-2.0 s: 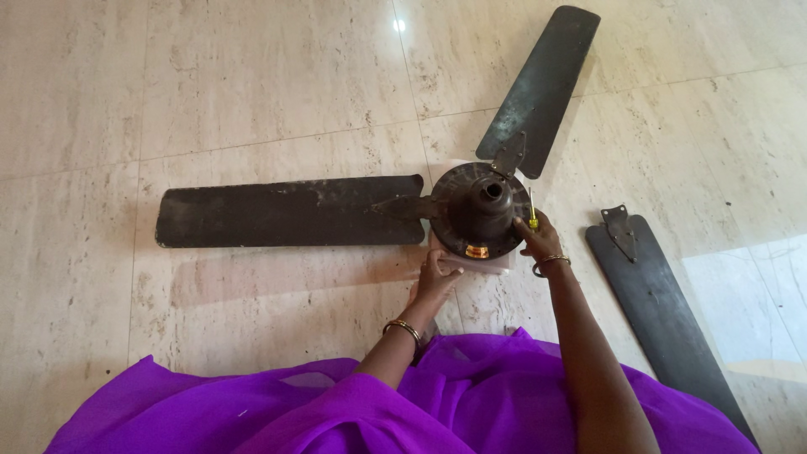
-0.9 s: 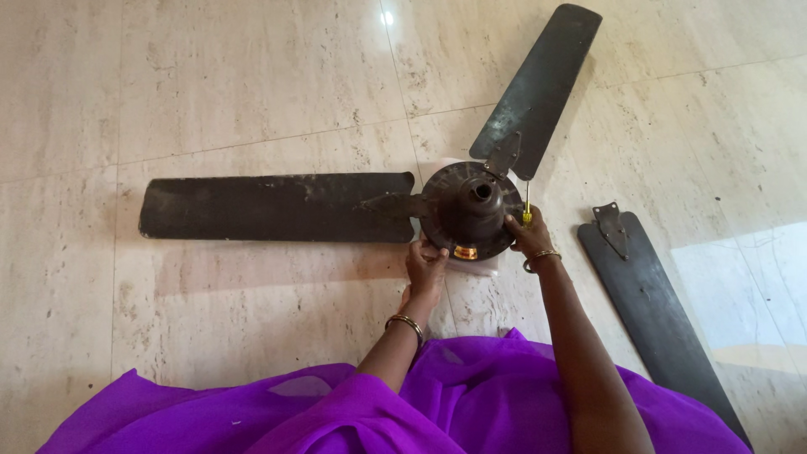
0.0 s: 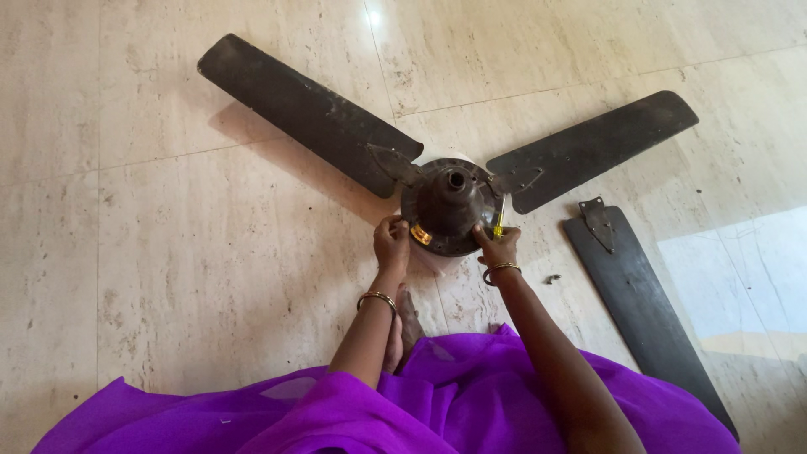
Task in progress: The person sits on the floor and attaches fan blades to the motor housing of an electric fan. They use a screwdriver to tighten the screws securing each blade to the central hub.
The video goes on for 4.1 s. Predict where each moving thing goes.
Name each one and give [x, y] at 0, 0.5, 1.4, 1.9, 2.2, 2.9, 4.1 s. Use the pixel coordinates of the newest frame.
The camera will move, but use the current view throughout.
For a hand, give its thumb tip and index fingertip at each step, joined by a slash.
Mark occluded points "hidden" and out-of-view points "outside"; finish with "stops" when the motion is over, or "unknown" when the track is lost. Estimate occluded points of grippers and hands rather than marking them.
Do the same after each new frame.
dark fan blade with bracket: [639, 310] [639, 310] [639, 310] [639, 310] [639, 310] [639, 326] [621, 321]
yellow-handled screwdriver: [499, 224] [499, 225] [494, 224] [569, 232] [651, 265] [604, 265] [601, 262]
left hand: [406, 221]/[400, 217] [419, 237]/[403, 226] [433, 261]/[402, 223] [429, 264]/[408, 224] [423, 263]/[406, 223] stops
right hand: [474, 226]/[501, 231] [474, 225]/[500, 229] [470, 224]/[496, 227] [561, 254]/[572, 235] [621, 283]/[651, 271] [581, 286]/[617, 264] [574, 282]/[609, 268]

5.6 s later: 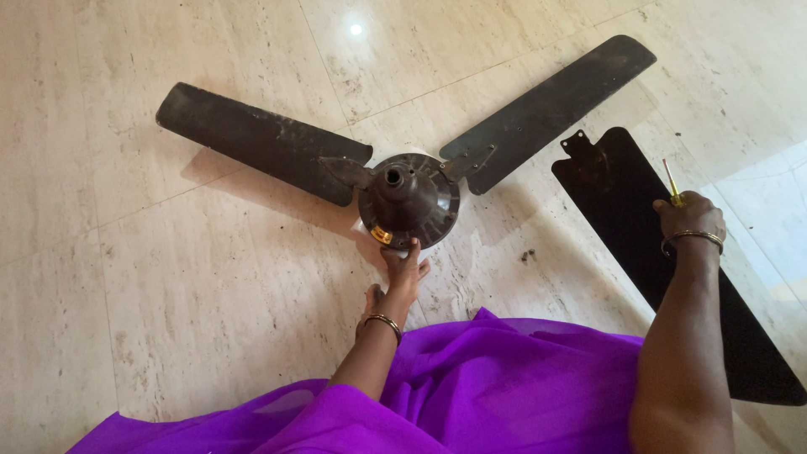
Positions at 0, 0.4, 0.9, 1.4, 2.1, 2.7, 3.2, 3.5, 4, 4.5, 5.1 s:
dark fan motor with two attached blades: [409, 201] [411, 196] [408, 192] [408, 194] [388, 200] [286, 250] [286, 250] [329, 200] [373, 187] [390, 186] [408, 179]
dark fan blade with bracket: [661, 262] [669, 259] [684, 261] [695, 255] [563, 103] [301, 177] [265, 273] [263, 287] [271, 273] [271, 284] [269, 292]
yellow-handled screwdriver: [675, 193] [683, 194] [700, 195] [733, 198] [734, 130] [412, 201] [437, 212] [431, 237] [414, 249] [403, 242] [389, 215]
left hand: [419, 240]/[393, 242] [415, 237]/[392, 230] [381, 223]/[361, 212] [384, 226]/[364, 215] [405, 223]/[395, 204] [265, 236]/[264, 223] [242, 262]/[241, 266] [259, 267]/[255, 270] [246, 266]/[246, 278] [255, 270]/[254, 283] [258, 273]/[260, 286]
right hand: [654, 204]/[672, 212] [662, 204]/[680, 214] [678, 208]/[697, 213] [705, 207]/[726, 221] [687, 122]/[685, 143] [380, 206]/[389, 214] [425, 222]/[432, 237] [426, 248]/[430, 235] [424, 239]/[410, 227] [415, 230]/[407, 226] [400, 215]/[397, 210]

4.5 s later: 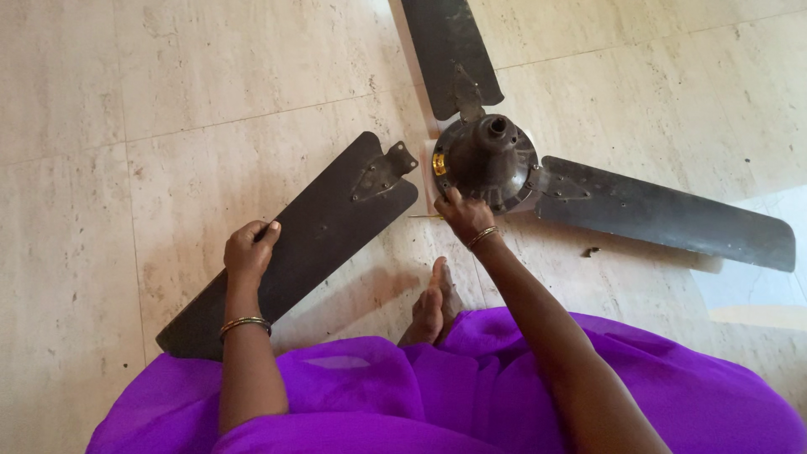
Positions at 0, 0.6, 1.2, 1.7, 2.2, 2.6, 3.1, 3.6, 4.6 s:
dark fan blade with bracket: [299, 243] [296, 252] [298, 254] [307, 252] [310, 256] [324, 252] [340, 210] [324, 207] [277, 228]
yellow-handled screwdriver: [434, 216] [422, 184] [459, 187] [456, 187] [451, 193] [464, 187] [483, 185] [486, 183] [499, 164]
left hand: [278, 224]/[274, 237] [280, 228]/[278, 242] [292, 222]/[286, 236] [304, 222]/[297, 240] [308, 225]/[301, 238] [305, 221]/[301, 223] [377, 250]/[375, 249] [333, 236]/[344, 233] [316, 229]/[317, 227]
right hand: [448, 206]/[441, 199] [434, 186]/[432, 180] [444, 193]/[450, 189] [442, 192]/[442, 196] [434, 202]/[438, 208] [444, 195]/[450, 195] [462, 191]/[471, 190] [464, 187]/[469, 188] [492, 176]/[498, 172]

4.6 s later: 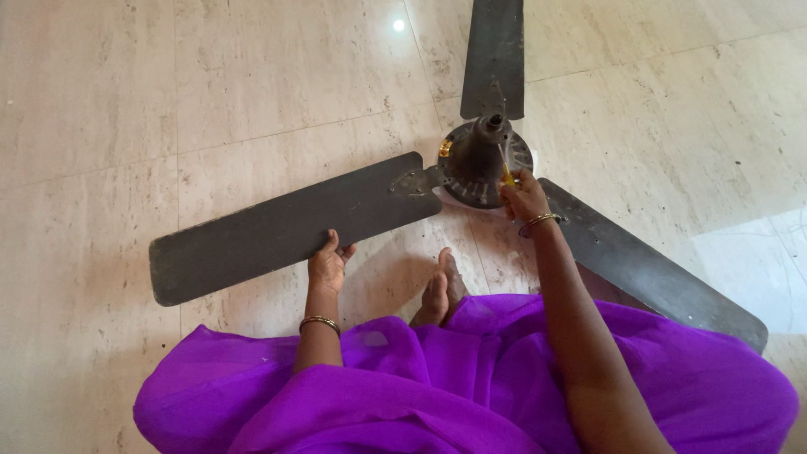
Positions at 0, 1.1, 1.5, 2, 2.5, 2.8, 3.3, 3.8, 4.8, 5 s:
yellow-handled screwdriver: [507, 173] [492, 180] [490, 182] [489, 182] [489, 183] [488, 185] [485, 187] [484, 191] [477, 273] [473, 280]
right hand: [500, 184]/[505, 180] [495, 194]/[494, 178] [496, 194]/[495, 180] [496, 195]/[493, 181] [495, 196]/[493, 183] [495, 196]/[493, 183] [492, 197]/[493, 186] [493, 202]/[493, 189] [479, 267]/[491, 264] [504, 243]/[516, 234]

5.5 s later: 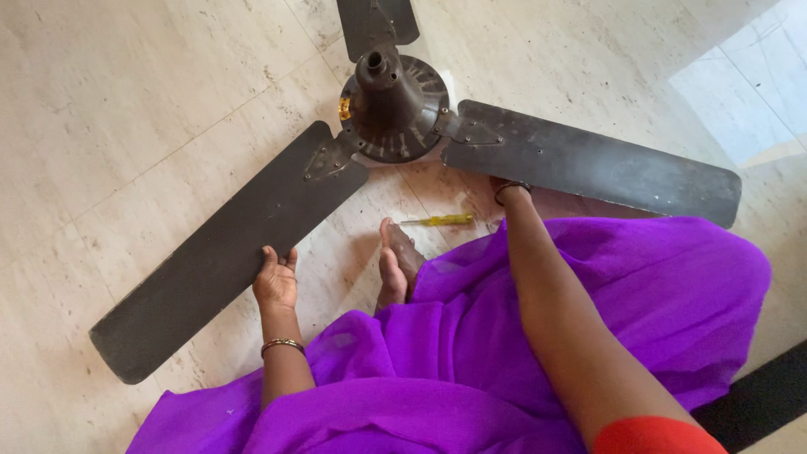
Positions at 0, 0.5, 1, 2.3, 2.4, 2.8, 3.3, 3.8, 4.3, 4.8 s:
right hand: [489, 159]/[504, 151] [506, 147]/[520, 136] [484, 173]/[495, 158] [453, 198]/[441, 186] [453, 198]/[442, 185] [454, 195]/[441, 183] [454, 194]/[443, 184] [453, 190]/[444, 184] [454, 194]/[449, 188] [462, 193]/[460, 187]

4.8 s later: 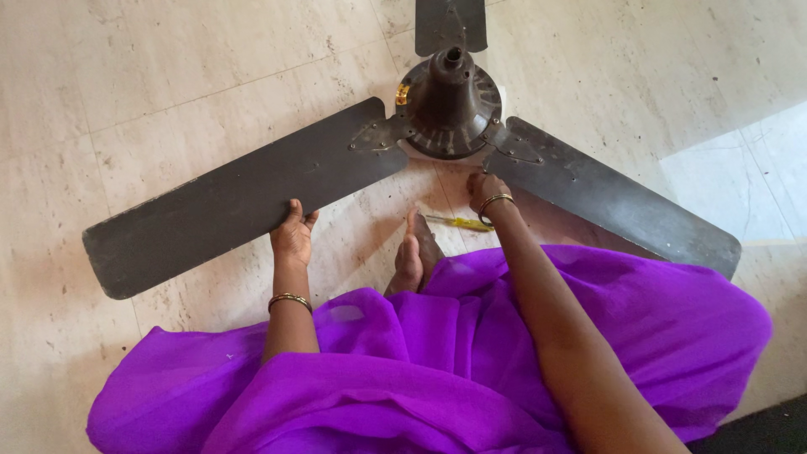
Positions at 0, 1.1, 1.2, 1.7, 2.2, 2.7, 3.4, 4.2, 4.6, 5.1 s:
dark fan blade with bracket: [248, 197] [253, 201] [253, 200] [251, 201] [253, 203] [256, 205] stops
small dark screws: [483, 172] [459, 153] [474, 146] [476, 138] [443, 134] [431, 133] [426, 130] stops
left hand: [296, 197]/[292, 191] [305, 198]/[301, 193] [305, 199]/[302, 193] [303, 197]/[302, 193] [306, 201]/[305, 197] [308, 202]/[308, 200] [308, 203]/[308, 199] [309, 203]/[310, 199] stops
right hand: [479, 197]/[477, 190] [461, 155]/[452, 151] [476, 150]/[468, 146] [474, 146]/[467, 139] [440, 136]/[435, 132] [435, 132]/[427, 126] [433, 124]/[423, 122] stops

